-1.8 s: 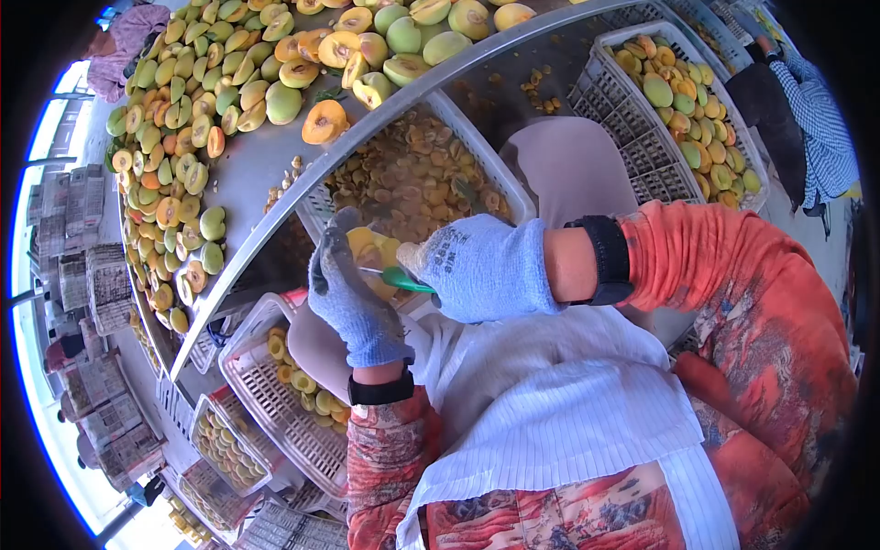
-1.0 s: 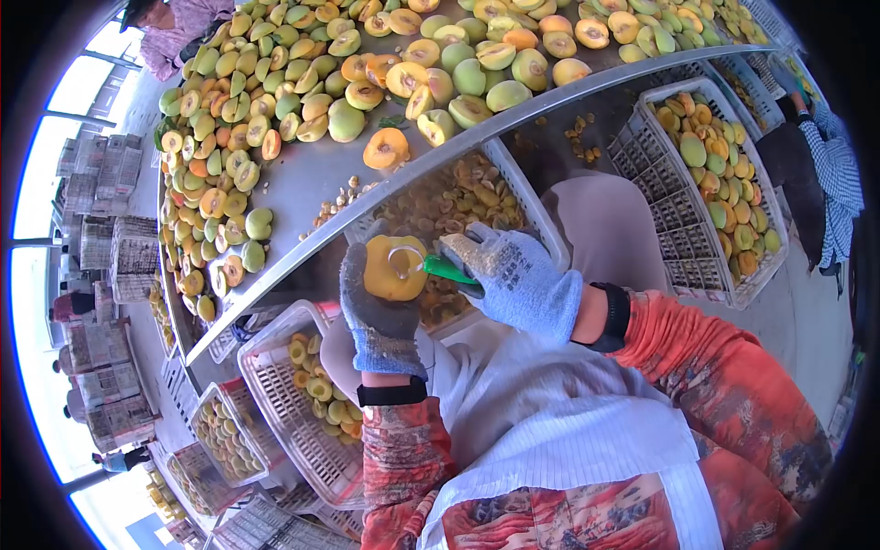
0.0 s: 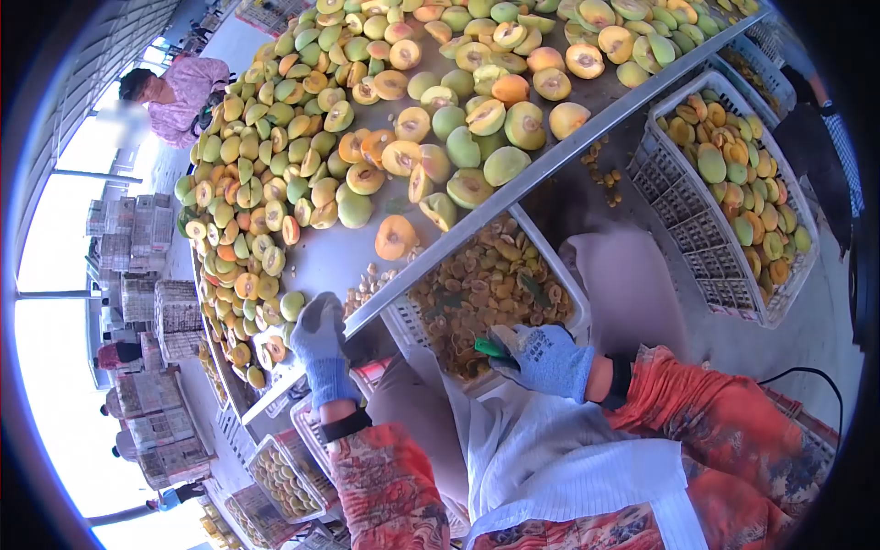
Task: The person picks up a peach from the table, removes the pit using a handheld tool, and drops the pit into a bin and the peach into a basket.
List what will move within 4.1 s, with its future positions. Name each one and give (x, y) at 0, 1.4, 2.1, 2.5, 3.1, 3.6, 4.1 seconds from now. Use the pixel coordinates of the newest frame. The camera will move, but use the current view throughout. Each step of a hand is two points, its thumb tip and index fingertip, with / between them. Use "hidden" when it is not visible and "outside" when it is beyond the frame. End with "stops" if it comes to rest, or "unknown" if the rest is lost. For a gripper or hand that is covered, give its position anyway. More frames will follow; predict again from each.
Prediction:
green-handled pitting tool: (487, 348) (443, 423) (463, 422) (467, 430) (480, 350) (486, 330) (424, 367)
orange peach half: (396, 236) (411, 406) (430, 389) (435, 391) (377, 480) hidden hidden
green-skinned peach half: (355, 208) (355, 208) (355, 208) (355, 208) (355, 208) (351, 207) (384, 364)
left hand: (332, 307)/(328, 297) (368, 402)/(376, 378) (394, 371)/(401, 353) (392, 370)/(411, 356) (325, 458)/(307, 443) (367, 212)/(337, 194) (342, 348)/(359, 310)
right hand: (498, 366)/(500, 334) (457, 454)/(460, 417) (457, 435)/(468, 441) (461, 424)/(471, 449) (483, 371)/(505, 367) (491, 343)/(500, 332) (449, 394)/(437, 348)

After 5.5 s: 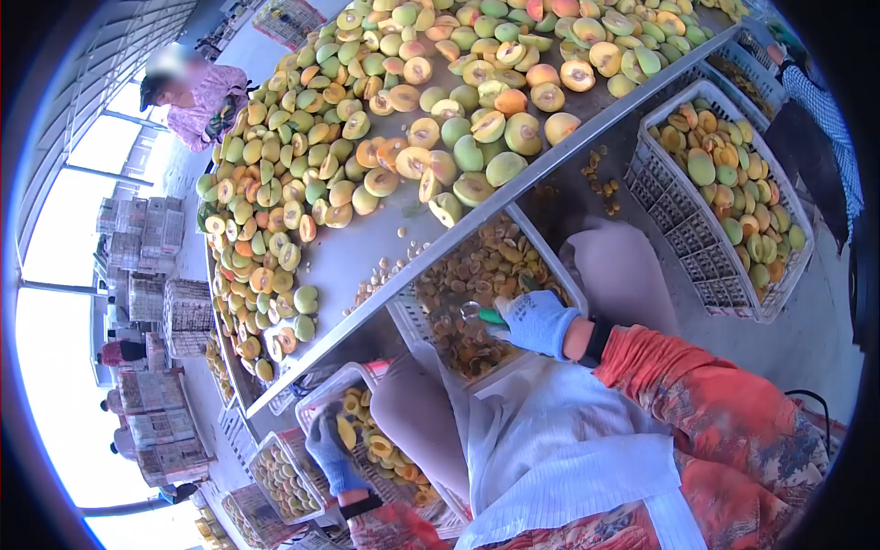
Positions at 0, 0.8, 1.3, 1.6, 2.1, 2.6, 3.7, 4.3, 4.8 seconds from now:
green-handled pitting tool: (488, 316) (490, 313) (425, 346) (430, 335) (435, 388) (453, 369) (484, 303) (454, 343) (484, 317)
yellow-green peach half: (445, 209) (436, 225) (395, 340) (393, 353) (401, 374) (427, 348) (370, 334) (450, 366) (392, 368)
left hand: (322, 414)/(328, 405) (430, 231)/(422, 207) (361, 330)/(380, 307) (360, 347)/(373, 326) (364, 369)/(371, 346) (396, 327)/(404, 317) (344, 334)/(359, 311) (427, 361)/(440, 338) (376, 371)/(383, 343)
right hand: (481, 334)/(499, 317) (496, 326)/(510, 316) (440, 368)/(433, 324) (447, 356)/(443, 314) (445, 419)/(443, 378) (478, 395)/(465, 360) (487, 327)/(506, 298) (451, 361)/(453, 330) (487, 334)/(494, 314)

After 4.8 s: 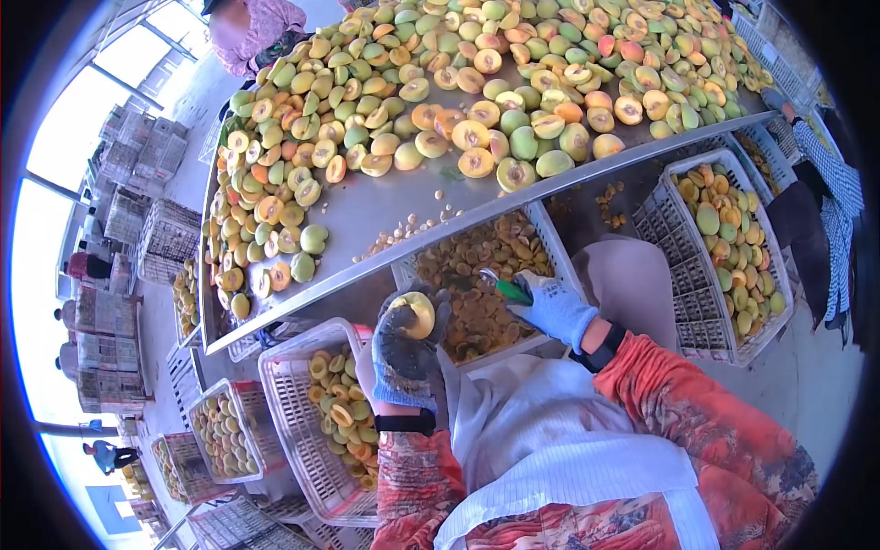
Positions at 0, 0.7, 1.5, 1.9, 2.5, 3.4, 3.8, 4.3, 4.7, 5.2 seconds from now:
green-handled pitting tool: (509, 289) (469, 319) (523, 302) (527, 286) (469, 334) (501, 313) (516, 334) (523, 323) (495, 300) (501, 306)
yellow-green peach half: (413, 315) (456, 285) hidden hidden hidden hidden hidden hidden hidden hidden
yellow-orange peach half: (476, 162) (476, 162) (476, 162) (429, 180) (441, 319) (475, 299) (481, 305) (483, 300) (437, 316) hidden
peach pit: hidden hidden hidden hidden (441, 326) (473, 299) (478, 309) (478, 305) (445, 282) hidden
left hand: (401, 311)/(408, 288) (428, 262)/(448, 249) (449, 164)/(436, 157) (440, 174)/(433, 166) (401, 298)/(419, 281) (452, 279)/(463, 264) (458, 285)/(463, 275) (462, 276)/(465, 268) (405, 283)/(431, 277) (282, 399)/(281, 387)
right hand: (510, 305)/(517, 289) (476, 343)/(485, 316) (524, 316)/(528, 292) (534, 301)/(539, 281) (479, 365)/(485, 329) (517, 319)/(503, 340) (520, 369)/(504, 345) (528, 353)/(511, 351) (511, 332)/(478, 331) (505, 328)/(506, 316)

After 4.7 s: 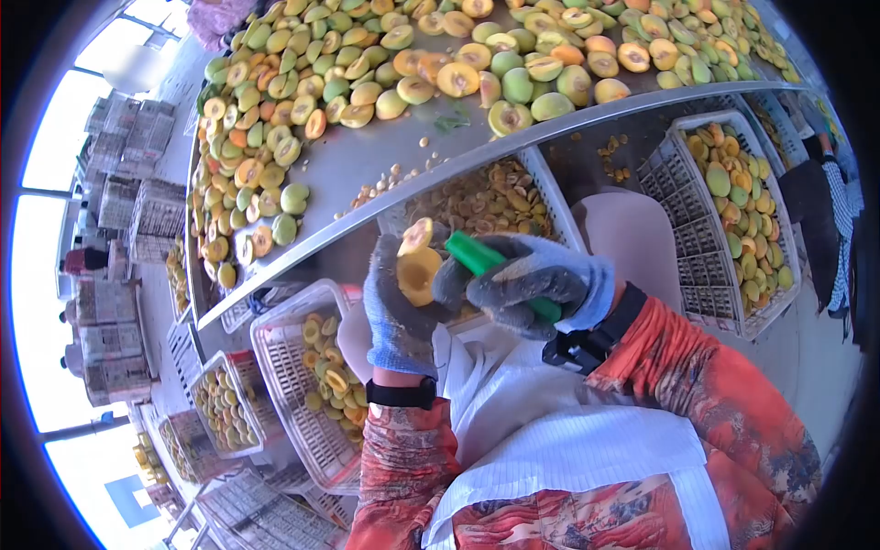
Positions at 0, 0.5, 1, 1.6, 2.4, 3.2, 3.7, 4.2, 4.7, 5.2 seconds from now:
green-handled pitting tool: (477, 257) (493, 262) (518, 248) (504, 235) (502, 295) (517, 270) (438, 273) (480, 305) (480, 311) (465, 346)
large greenish peach half: (510, 118) (510, 118) (515, 113) (438, 237) (463, 308) (451, 298) (441, 303) (430, 307) (435, 317) (430, 338)
left hand: (380, 239)/(411, 232) (267, 371)/(266, 359) (520, 126)/(494, 115) (389, 208)/(427, 195) (429, 265)/(463, 258) (404, 264)/(431, 251) (413, 300)/(425, 258) (382, 272)/(430, 248) (392, 283)/(430, 260) (393, 319)/(415, 288)
right hand: (496, 297)/(459, 295) (498, 287)/(500, 273) (521, 270)/(516, 254) (527, 263)/(511, 204) (525, 325)/(519, 277) (515, 316)/(524, 286) (455, 308)/(450, 252) (485, 336)/(506, 303) (488, 344)/(504, 309) (461, 385)/(472, 349)

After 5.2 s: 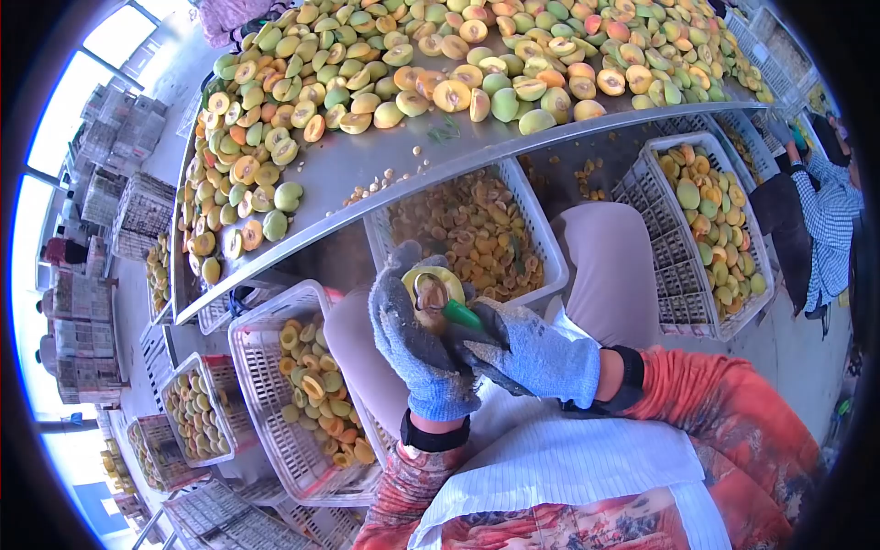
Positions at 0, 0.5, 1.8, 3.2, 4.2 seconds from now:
green-handled pitting tool: (459, 315) (466, 287) (476, 270) (478, 275) (483, 285)
large greenish peach half: (432, 293) (429, 277) (460, 268) (447, 263) (448, 267)
left hand: (394, 281)/(414, 258) (386, 259)/(409, 230) (447, 246)/(452, 238) (426, 238)/(442, 228) (435, 227)/(458, 225)
right hand: (456, 350)/(464, 321) (468, 311)/(488, 277) (500, 291)/(494, 261) (498, 303)/(496, 274) (493, 327)/(491, 304)

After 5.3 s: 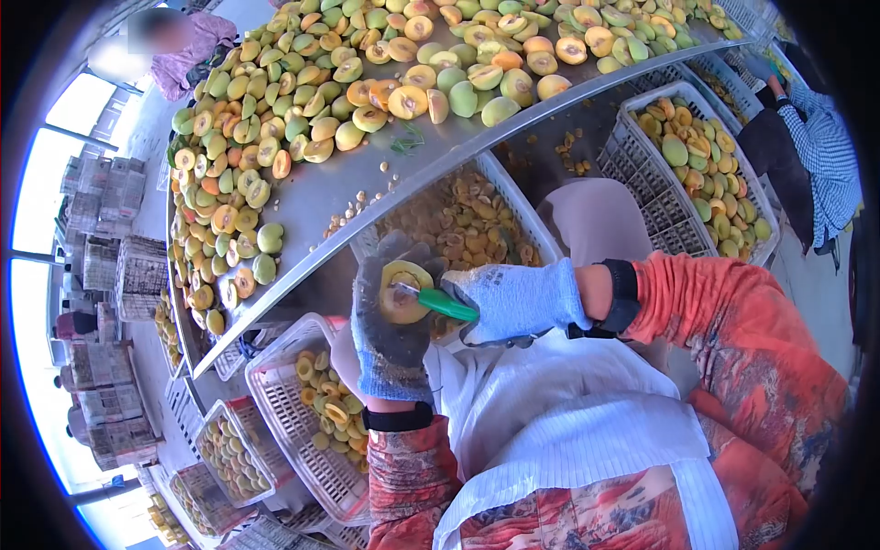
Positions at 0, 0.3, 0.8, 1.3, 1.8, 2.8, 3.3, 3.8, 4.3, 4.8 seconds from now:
green-handled pitting tool: (443, 302) (427, 295) (453, 328) (433, 335) (433, 317) (409, 273) (424, 300) (435, 287) (527, 73) (523, 4)
large greenish peach half: (403, 291) (401, 274) (432, 295) (409, 300) (406, 292) (391, 275) (404, 289) (398, 260) hidden hidden
left hand: (366, 263)/(395, 239) (374, 251)/(381, 228) (407, 289)/(408, 262) (375, 284)/(394, 261) (367, 270)/(392, 251) (358, 251)/(374, 238) (377, 264)/(391, 252) (370, 236)/(380, 225) (232, 375)/(220, 363) (317, 83)/(295, 70)
right hand: (468, 329)/(456, 306) (451, 322)/(449, 295) (464, 363)/(476, 338) (444, 383)/(459, 376) (439, 365)/(434, 349) (451, 281)/(418, 247) (465, 315)/(434, 281) (456, 302)/(436, 265) (529, 90)/(530, 66) (518, 18)/(518, 8)

